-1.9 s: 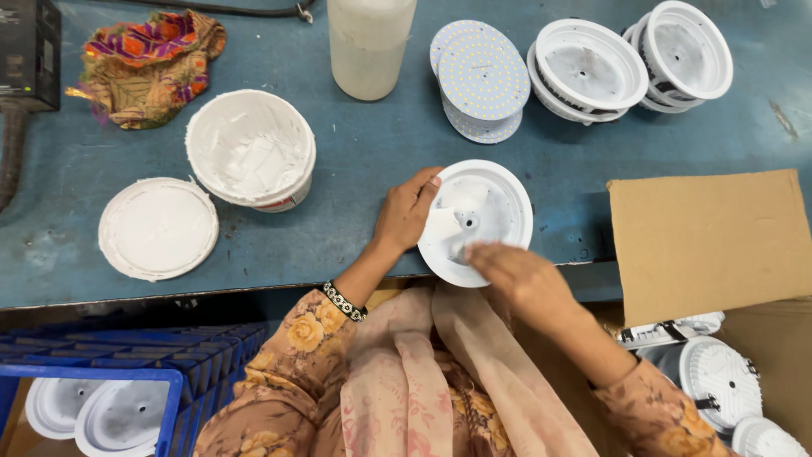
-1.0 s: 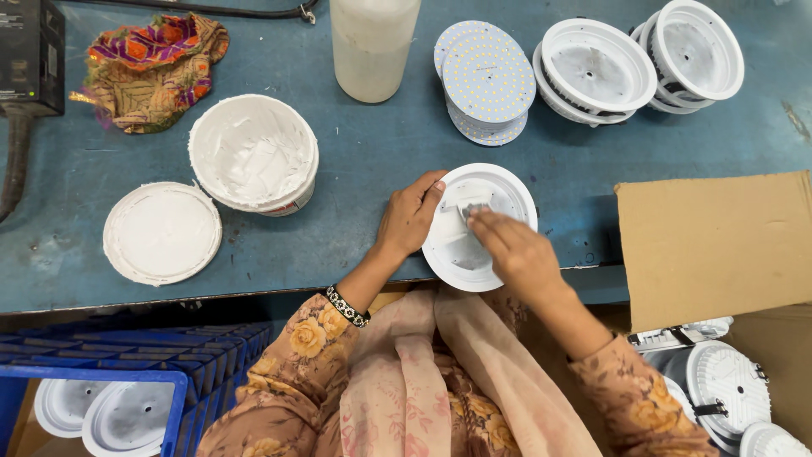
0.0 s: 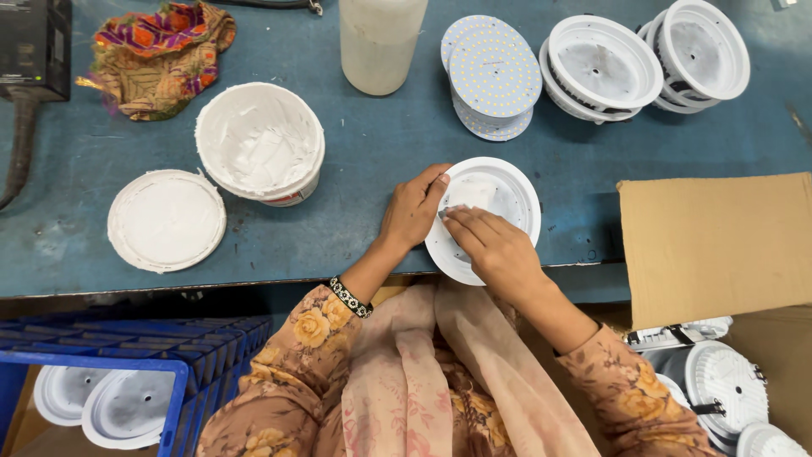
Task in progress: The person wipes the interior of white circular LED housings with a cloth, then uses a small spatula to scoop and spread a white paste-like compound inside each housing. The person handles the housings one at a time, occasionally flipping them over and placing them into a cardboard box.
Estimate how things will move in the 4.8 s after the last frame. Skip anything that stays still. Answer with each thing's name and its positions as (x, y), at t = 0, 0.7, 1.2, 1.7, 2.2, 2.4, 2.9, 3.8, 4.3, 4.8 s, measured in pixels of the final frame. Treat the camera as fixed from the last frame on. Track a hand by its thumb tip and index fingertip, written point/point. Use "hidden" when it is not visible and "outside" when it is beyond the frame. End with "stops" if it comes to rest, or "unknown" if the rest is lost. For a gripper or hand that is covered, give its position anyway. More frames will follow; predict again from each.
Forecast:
small metal spatula: (450, 213) (487, 260) (496, 209) (506, 230) (362, 142) (278, 137) (274, 137) (269, 136) (275, 95) (497, 122)
left hand: (444, 175)/(451, 167) (442, 177)/(448, 168) (440, 179)/(446, 173) (440, 182)/(445, 176) (453, 186)/(451, 183) (452, 178)/(449, 184) (454, 192)/(450, 167) (452, 176)/(456, 166) stops
right hand: (475, 250)/(449, 218) (512, 293)/(489, 270) (503, 240)/(496, 213) (529, 255)/(517, 233) (401, 160)/(382, 140) (299, 135)/(278, 122) (283, 122)/(284, 116) (292, 130)/(271, 118) (314, 89)/(293, 77) (542, 133)/(529, 117)

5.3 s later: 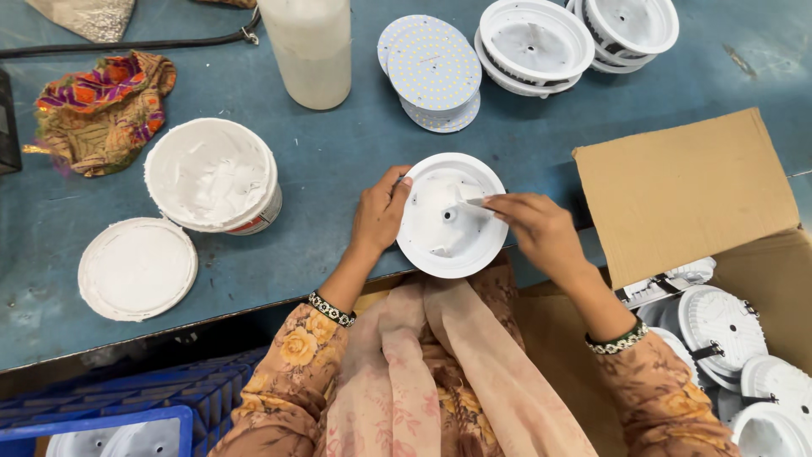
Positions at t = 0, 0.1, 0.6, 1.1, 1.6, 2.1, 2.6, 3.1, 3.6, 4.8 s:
small metal spatula: (478, 203) (474, 199) (470, 199) (470, 192) (469, 238) (462, 208) (455, 223) (486, 217) (502, 211) (451, 254)
white round LED housing: (452, 215) (452, 214) (450, 212) (452, 213) (452, 210) (442, 198) (443, 200) (455, 200) stops
round LED circuit board: (434, 66) (434, 66) (434, 66) (434, 66) (434, 66) (434, 66) (434, 66) (434, 66) (433, 56) (423, 203)
left hand: (407, 179)/(413, 170) (408, 179)/(413, 172) (409, 178)/(414, 173) (410, 182)/(415, 174) (409, 182)/(411, 172) (400, 188)/(390, 171) (399, 188)/(392, 171) (400, 177)/(388, 168) (469, 108)/(454, 18) (371, 182)/(420, 153)
right hand: (504, 215)/(490, 201) (499, 215)/(479, 201) (498, 220)/(470, 204) (497, 211)/(476, 194) (489, 263)/(471, 239) (476, 221)/(467, 208) (478, 231)/(460, 215) (502, 220)/(495, 210) (514, 209)/(502, 200) (470, 291)/(462, 275)

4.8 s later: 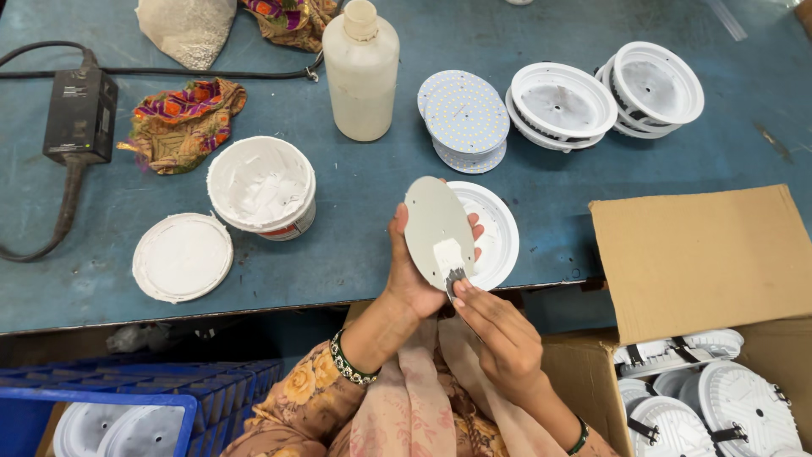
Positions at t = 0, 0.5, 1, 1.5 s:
small metal spatula: (455, 279) (478, 288) (476, 303) (477, 291)
round LED circuit board: (439, 234) (458, 267) (462, 277) (452, 279)
left hand: (394, 207)/(442, 189) (427, 244)/(472, 227) (437, 259)/(473, 236) (413, 245)/(466, 226)
right hand: (470, 317)/(463, 299) (510, 312)/(499, 298) (509, 330)/(499, 316) (513, 315)/(500, 301)

